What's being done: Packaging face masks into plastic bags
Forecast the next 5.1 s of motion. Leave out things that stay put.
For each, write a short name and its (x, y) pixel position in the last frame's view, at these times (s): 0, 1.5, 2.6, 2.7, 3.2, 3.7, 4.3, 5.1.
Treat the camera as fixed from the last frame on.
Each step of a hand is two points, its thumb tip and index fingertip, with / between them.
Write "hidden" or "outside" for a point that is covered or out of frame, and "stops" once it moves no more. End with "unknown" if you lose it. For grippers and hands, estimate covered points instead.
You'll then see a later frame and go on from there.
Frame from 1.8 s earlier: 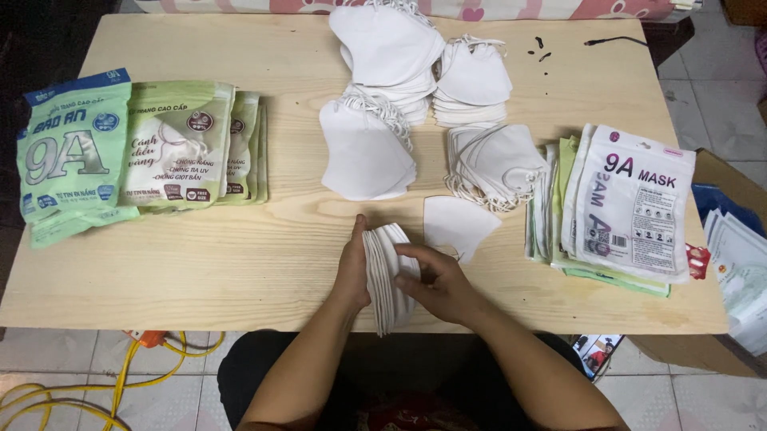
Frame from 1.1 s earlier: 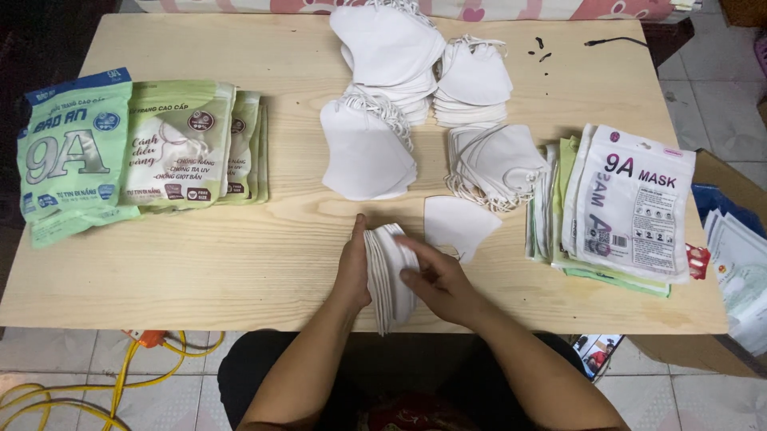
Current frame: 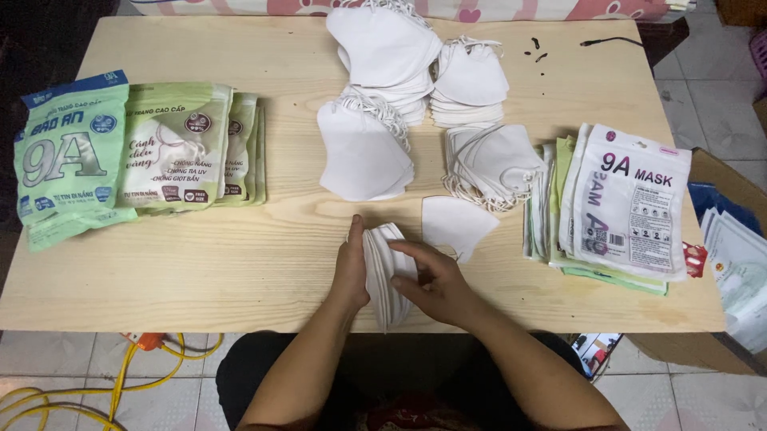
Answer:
stack of white face masks: (387, 273) (388, 271) (415, 256) (416, 254) (344, 207) (332, 204) (314, 203) (402, 236)
white 9A MASK plastic bag: (629, 202) (629, 202) (629, 202) (629, 202) (635, 202) (629, 204) (631, 205) (383, 282)
left hand: (362, 213)/(386, 231) (371, 219)/(374, 229) (418, 268)/(402, 236) (415, 261)/(395, 232) (359, 237)/(354, 228) (350, 232)/(346, 220) (332, 232)/(329, 221) (382, 262)/(377, 260)
right hand: (395, 281)/(390, 245) (395, 285)/(405, 228) (423, 258)/(440, 223) (434, 259)/(442, 222) (578, 259)/(585, 224) (584, 274)/(568, 233) (584, 240)/(582, 222) (453, 209)/(428, 205)

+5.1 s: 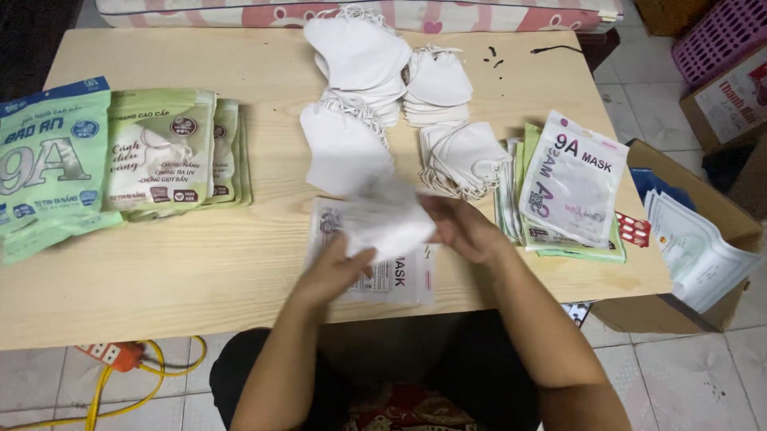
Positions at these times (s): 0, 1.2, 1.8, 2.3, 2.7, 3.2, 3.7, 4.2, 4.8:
stack of white face masks: (388, 223) (419, 237) (402, 248) (378, 271) (402, 300) (397, 280) (404, 290) (415, 283) (424, 259)
white 9A MASK plastic bag: (374, 266) (343, 251) (337, 248) (373, 271) (411, 294) (406, 266) (410, 275) (425, 268) (442, 243)
left hand: (372, 247)/(366, 247) (377, 253)/(374, 232) (383, 255)/(371, 219) (441, 299)/(455, 266) (410, 284)/(386, 223) (360, 254)/(369, 256) (389, 259)/(387, 259) (393, 270)/(395, 263) (368, 284)/(369, 282)
right hand: (434, 194)/(410, 194) (426, 253)/(422, 233) (397, 266)/(393, 247) (396, 266)/(390, 246) (407, 268)/(401, 246) (473, 215)/(479, 202) (429, 256)/(430, 240) (446, 239)/(450, 226) (470, 212)/(475, 202)

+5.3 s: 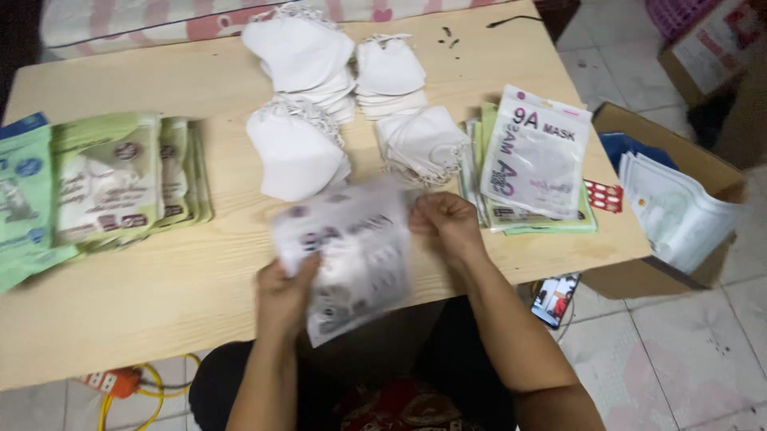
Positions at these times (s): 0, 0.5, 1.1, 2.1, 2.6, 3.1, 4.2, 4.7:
white 9A MASK plastic bag: (345, 259) (334, 232) (326, 279) (258, 294) (117, 309) (90, 330) (116, 347) (116, 347)
mint green Bao An 9A mask packs: (24, 201) (24, 201) (24, 201) (24, 201) (24, 201) (24, 201) (8, 200) (20, 184)
pile of olive green mask packs: (123, 180) (123, 180) (123, 180) (123, 180) (123, 180) (123, 180) (208, 137) (194, 135)
left hand: (322, 256)/(320, 254) (361, 275)/(340, 245) (285, 260)/(258, 225) (230, 389)/(206, 333) (107, 355)/(115, 318) (44, 399)/(3, 341) outside outside
right hand: (418, 202)/(421, 201) (366, 241)/(364, 231) (367, 250)/(373, 227) (264, 294)/(268, 285) (207, 286)/(207, 263) (184, 261)/(195, 239) (178, 210)/(182, 210) (183, 206)/(190, 202)

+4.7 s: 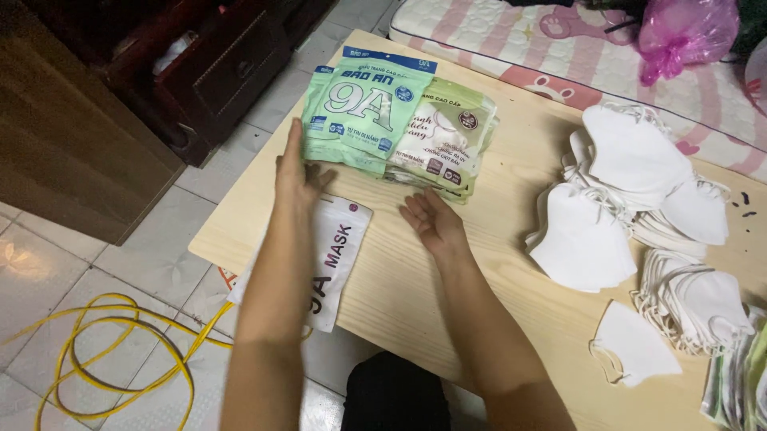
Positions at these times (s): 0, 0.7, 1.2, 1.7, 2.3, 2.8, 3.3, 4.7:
white 9A MASK plastic bag: (316, 259) (307, 233) (316, 234) (373, 232) stops
white folded face mask: (636, 342) (636, 342) (631, 321) (617, 320) (615, 357) (608, 349) (605, 349) (603, 384)
white folded face mask: hidden hidden hidden hidden hidden (730, 304) (642, 342) (625, 387)
left hand: (299, 115)/(279, 149) (350, 290)/(331, 242) (401, 285)/(384, 231) (604, 344)/(602, 320) (592, 328)/(599, 336) (585, 318)/(591, 318) (583, 318)/(590, 314) (607, 346)/(623, 349)
right hand: (427, 190)/(423, 188) (450, 304)/(445, 289) (640, 335)/(648, 316) (621, 332)/(639, 296) (644, 350)/(635, 341) (693, 329)/(692, 313) (643, 348)/(652, 322) (615, 360)/(617, 354)

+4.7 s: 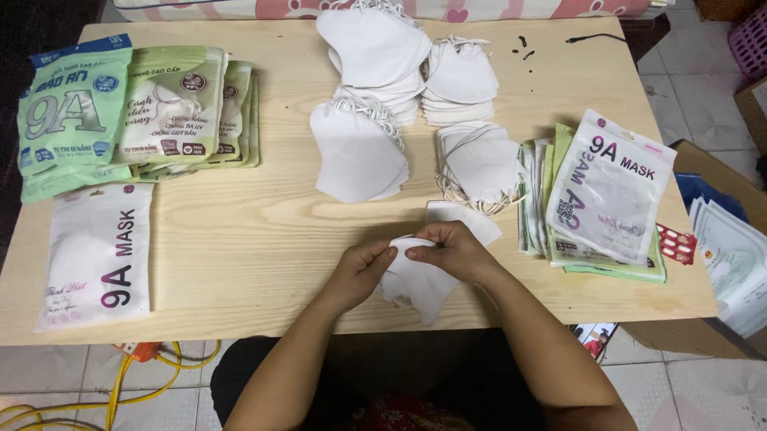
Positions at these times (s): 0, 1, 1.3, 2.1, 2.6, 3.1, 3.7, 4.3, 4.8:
white folded face mask: (393, 285) (368, 274) hidden hidden hidden hidden hidden hidden hidden
white folded face mask: (421, 275) (393, 255) (379, 245) hidden hidden hidden hidden hidden hidden
white folded face mask: (465, 220) (450, 242) (465, 242) (421, 275) (431, 255) (417, 280) (400, 264) (389, 260) (389, 259)
white folded face mask: hidden hidden hidden (482, 164) (482, 164) (482, 164) (482, 163) (441, 227) (453, 238)
left hand: (391, 249)/(408, 245) (368, 238)/(381, 235) (356, 232)/(370, 227) (383, 246)/(401, 245) (379, 243)/(394, 244) (385, 242)/(402, 254) (378, 240)/(386, 236) stops
right hand: (410, 256)/(412, 249) (451, 223)/(451, 206) (473, 227)/(474, 213) (416, 254)/(415, 239) (435, 240)/(433, 228) (412, 253)/(413, 244) (469, 207)/(465, 192) (438, 227)/(441, 196) (460, 228)/(460, 220)

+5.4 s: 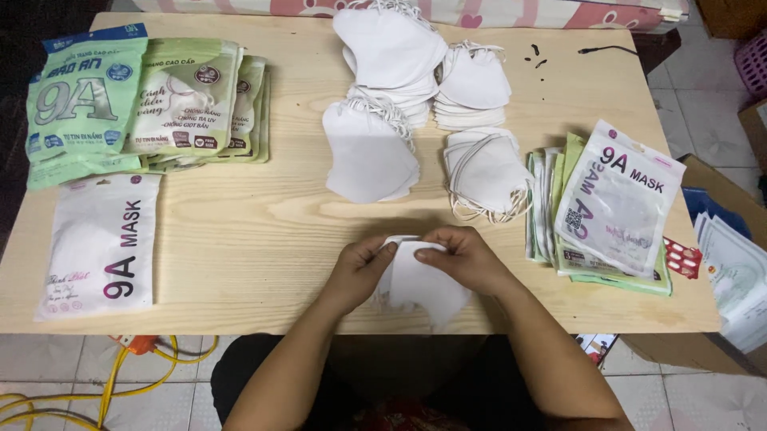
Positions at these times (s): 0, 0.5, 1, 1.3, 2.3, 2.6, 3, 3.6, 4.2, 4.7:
white folded face mask: (428, 280) (420, 277) (407, 255) (396, 251) (408, 261) (403, 260) hidden hidden hidden hidden
small bunch of white face masks: (487, 172) (487, 172) (486, 171) (457, 218) (462, 205) stops
white folded face mask: hidden hidden hidden hidden (474, 242) (471, 249) (418, 261) (412, 258) (410, 259) (383, 256)
white folded face mask: hidden hidden hidden hidden hidden hidden (467, 212) (453, 216) (461, 223) (429, 259)
left hand: (391, 246)/(404, 238) (400, 249)/(411, 242) (384, 232)/(391, 222) (373, 229)/(381, 218) (387, 237)/(396, 229) (385, 236)/(395, 227) (384, 233)/(397, 225) (386, 237)/(394, 218) (387, 246)/(401, 238) (393, 236)/(398, 232)
right hand: (419, 261)/(418, 254) (412, 253)/(414, 247) (483, 208)/(478, 189) (449, 225)/(450, 204) (486, 215)/(487, 206) (478, 220)/(479, 211) (428, 235)/(431, 232) (442, 222)/(446, 208) (475, 209)/(482, 199) (441, 242)/(442, 237)

